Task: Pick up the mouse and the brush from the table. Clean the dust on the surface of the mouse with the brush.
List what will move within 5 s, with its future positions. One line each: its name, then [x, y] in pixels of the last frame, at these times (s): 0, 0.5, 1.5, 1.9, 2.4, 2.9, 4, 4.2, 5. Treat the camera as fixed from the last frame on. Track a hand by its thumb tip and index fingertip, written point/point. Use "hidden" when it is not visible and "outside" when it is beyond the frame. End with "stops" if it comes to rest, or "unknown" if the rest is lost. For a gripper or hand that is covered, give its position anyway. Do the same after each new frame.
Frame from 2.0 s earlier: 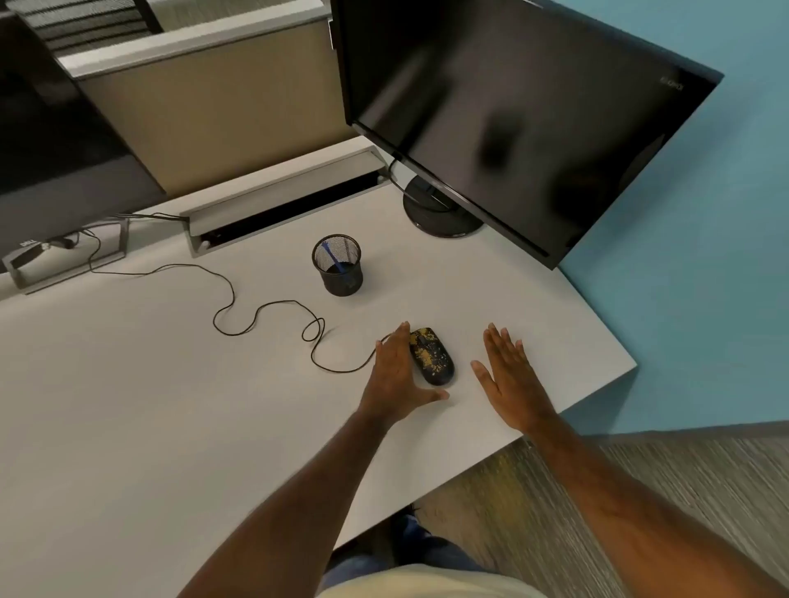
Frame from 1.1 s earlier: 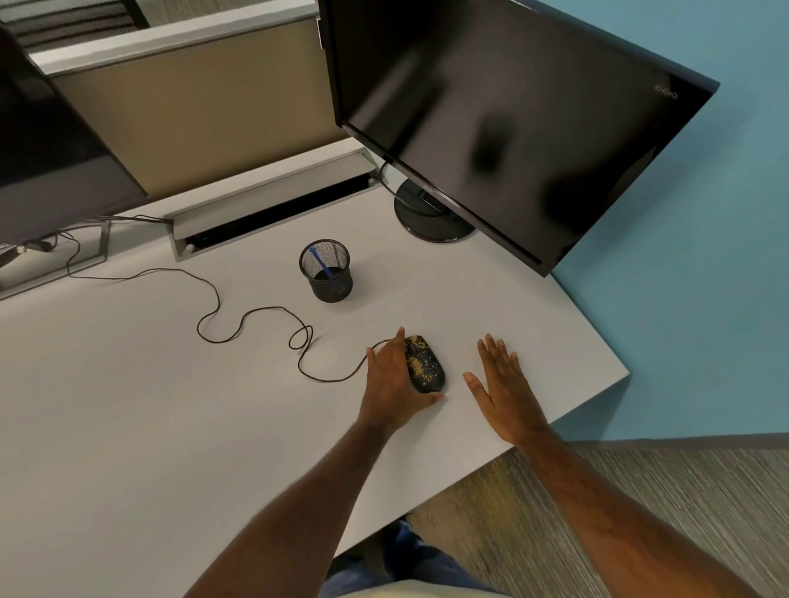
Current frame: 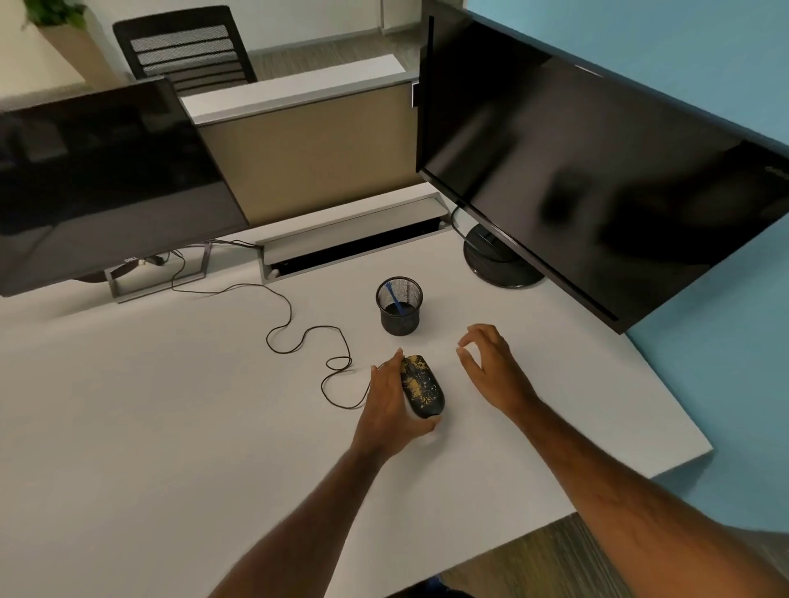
black wired computer mouse: [422, 386] [388, 384] [368, 383] [370, 382] [382, 392] [393, 409] [522, 524] [573, 563] outside
small blue brush: [394, 297] [394, 297] [394, 292] [404, 284] [438, 294] [471, 345] [652, 537] [710, 588] outside
left hand: [447, 421]/[401, 353] [410, 416]/[365, 351] [390, 413]/[346, 352] [392, 415]/[348, 352] [406, 426]/[357, 357] [416, 450]/[371, 369] [533, 589]/[513, 458] outside/[566, 489] outside
right hand: [459, 353]/[462, 348] [407, 300]/[410, 295] [391, 295]/[401, 289] [398, 273]/[407, 274] [432, 279]/[442, 286] [480, 332]/[464, 343] [664, 532]/[635, 526] [732, 586]/[696, 578] outside

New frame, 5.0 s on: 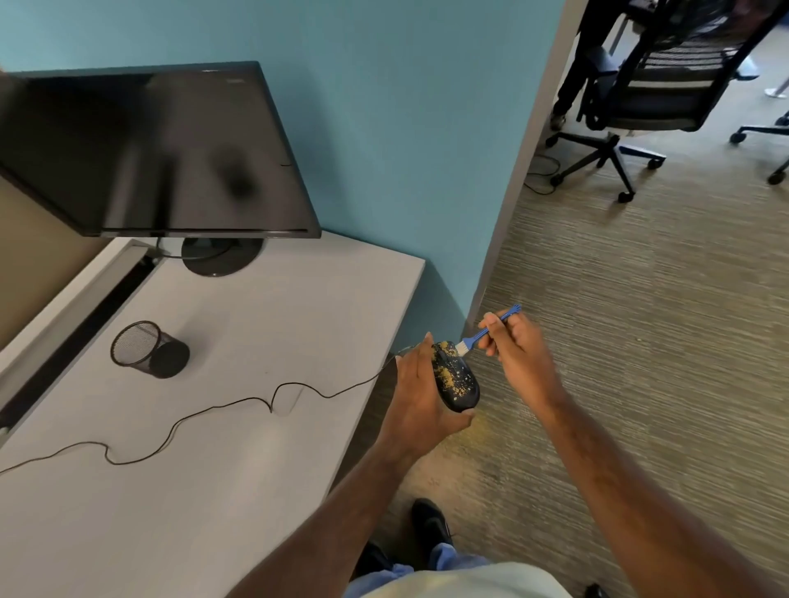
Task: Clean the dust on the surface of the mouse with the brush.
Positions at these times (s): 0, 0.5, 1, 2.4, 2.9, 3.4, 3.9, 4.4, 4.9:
black wired computer mouse: [455, 376] [467, 369] [469, 363] [453, 358] [454, 356] [457, 354] [458, 359] stops
small blue brush: [488, 329] [502, 324] [497, 315] [485, 301] [483, 299] [490, 298] [484, 306] [482, 315] [479, 318]
left hand: [479, 414]/[426, 337] [490, 406]/[438, 328] [491, 401]/[440, 323] [476, 395]/[426, 321] [476, 394]/[426, 320] [479, 392]/[430, 316] [480, 396]/[427, 321] stops
right hand: [489, 317]/[481, 334] [506, 312]/[496, 330] [500, 301]/[490, 320] [486, 289]/[477, 306] [483, 285]/[475, 303] [492, 286]/[483, 302] [485, 294]/[477, 310] [485, 303]/[476, 318] [482, 304]/[474, 320]

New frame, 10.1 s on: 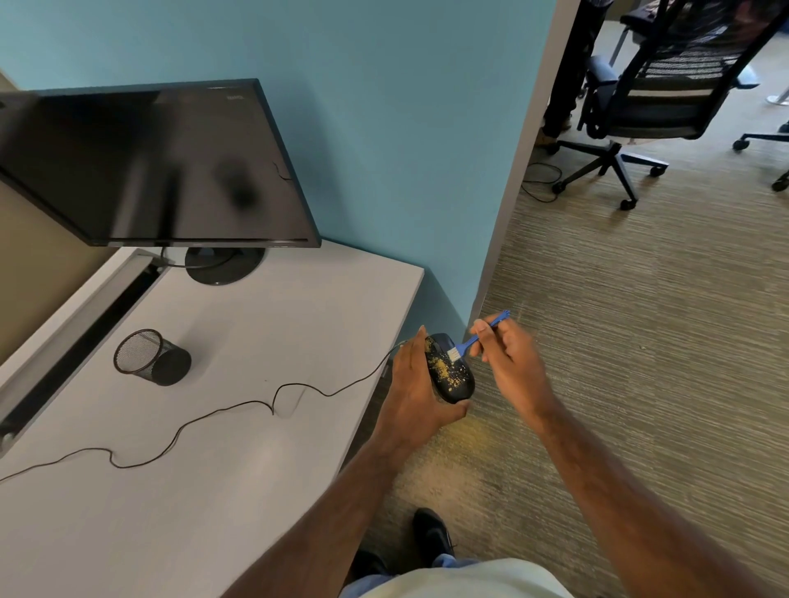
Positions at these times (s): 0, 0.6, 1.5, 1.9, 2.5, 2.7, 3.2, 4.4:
small blue brush: [478, 335] [484, 343] [494, 340] [502, 344] [491, 352] [496, 352] [496, 355] [505, 360]
right hand: [482, 322]/[474, 336] [490, 329]/[481, 343] [498, 328]/[489, 344] [505, 332]/[495, 343] [496, 340]/[487, 353] [500, 340]/[490, 353] [503, 344]/[491, 354] [511, 352]/[495, 358]

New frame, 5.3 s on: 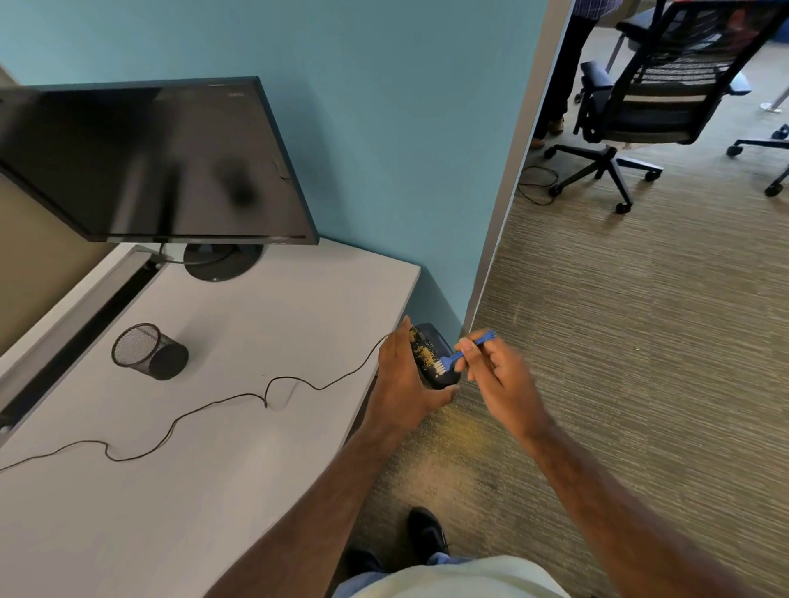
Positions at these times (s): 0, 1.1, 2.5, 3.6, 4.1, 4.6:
small blue brush: [465, 351] [486, 338] [478, 347] [455, 374] [463, 359] [470, 341]
right hand: [467, 343]/[457, 351] [487, 327]/[475, 341] [479, 336]/[468, 348] [457, 367]/[447, 378] [463, 352]/[454, 360] [473, 332]/[463, 342]

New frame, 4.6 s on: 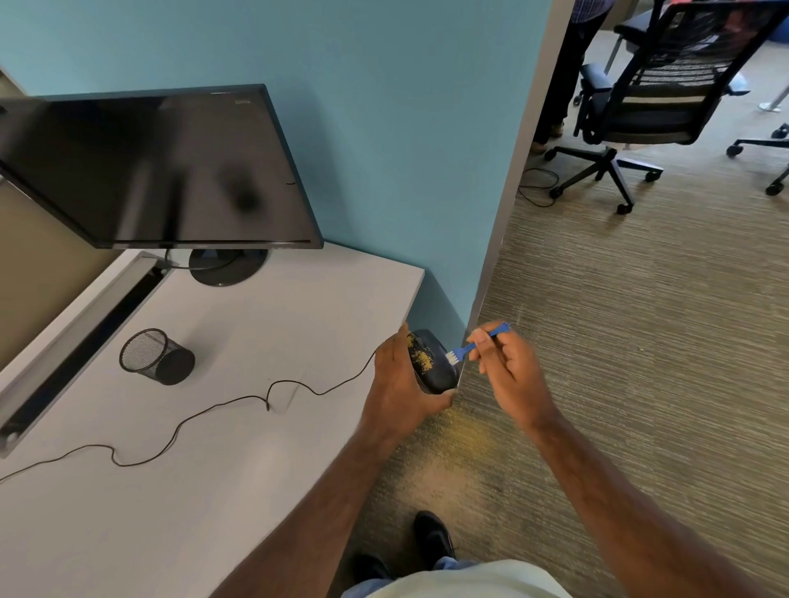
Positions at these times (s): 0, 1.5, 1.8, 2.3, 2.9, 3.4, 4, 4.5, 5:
black wired computer mouse: [433, 361] [450, 361] [453, 359] [449, 360] [443, 357] [447, 355] [450, 352] [444, 351] [441, 354]
small blue brush: [477, 343] [496, 340] [475, 339] [480, 338] [457, 349] [466, 339] [470, 339] [449, 357] [451, 360]
left hand: [460, 394]/[405, 327] [474, 397]/[421, 322] [476, 397]/[424, 321] [473, 399]/[422, 321] [474, 391]/[421, 323] [475, 394]/[420, 320] [476, 388]/[425, 319] [474, 384]/[434, 326] [470, 388]/[425, 325]
right hand: [479, 333]/[469, 344] [495, 331]/[491, 342] [476, 330]/[470, 339] [481, 328]/[472, 336] [453, 342]/[452, 351] [464, 331]/[462, 340] [468, 332]/[466, 345] [449, 349]/[444, 350] [450, 354]/[444, 354]

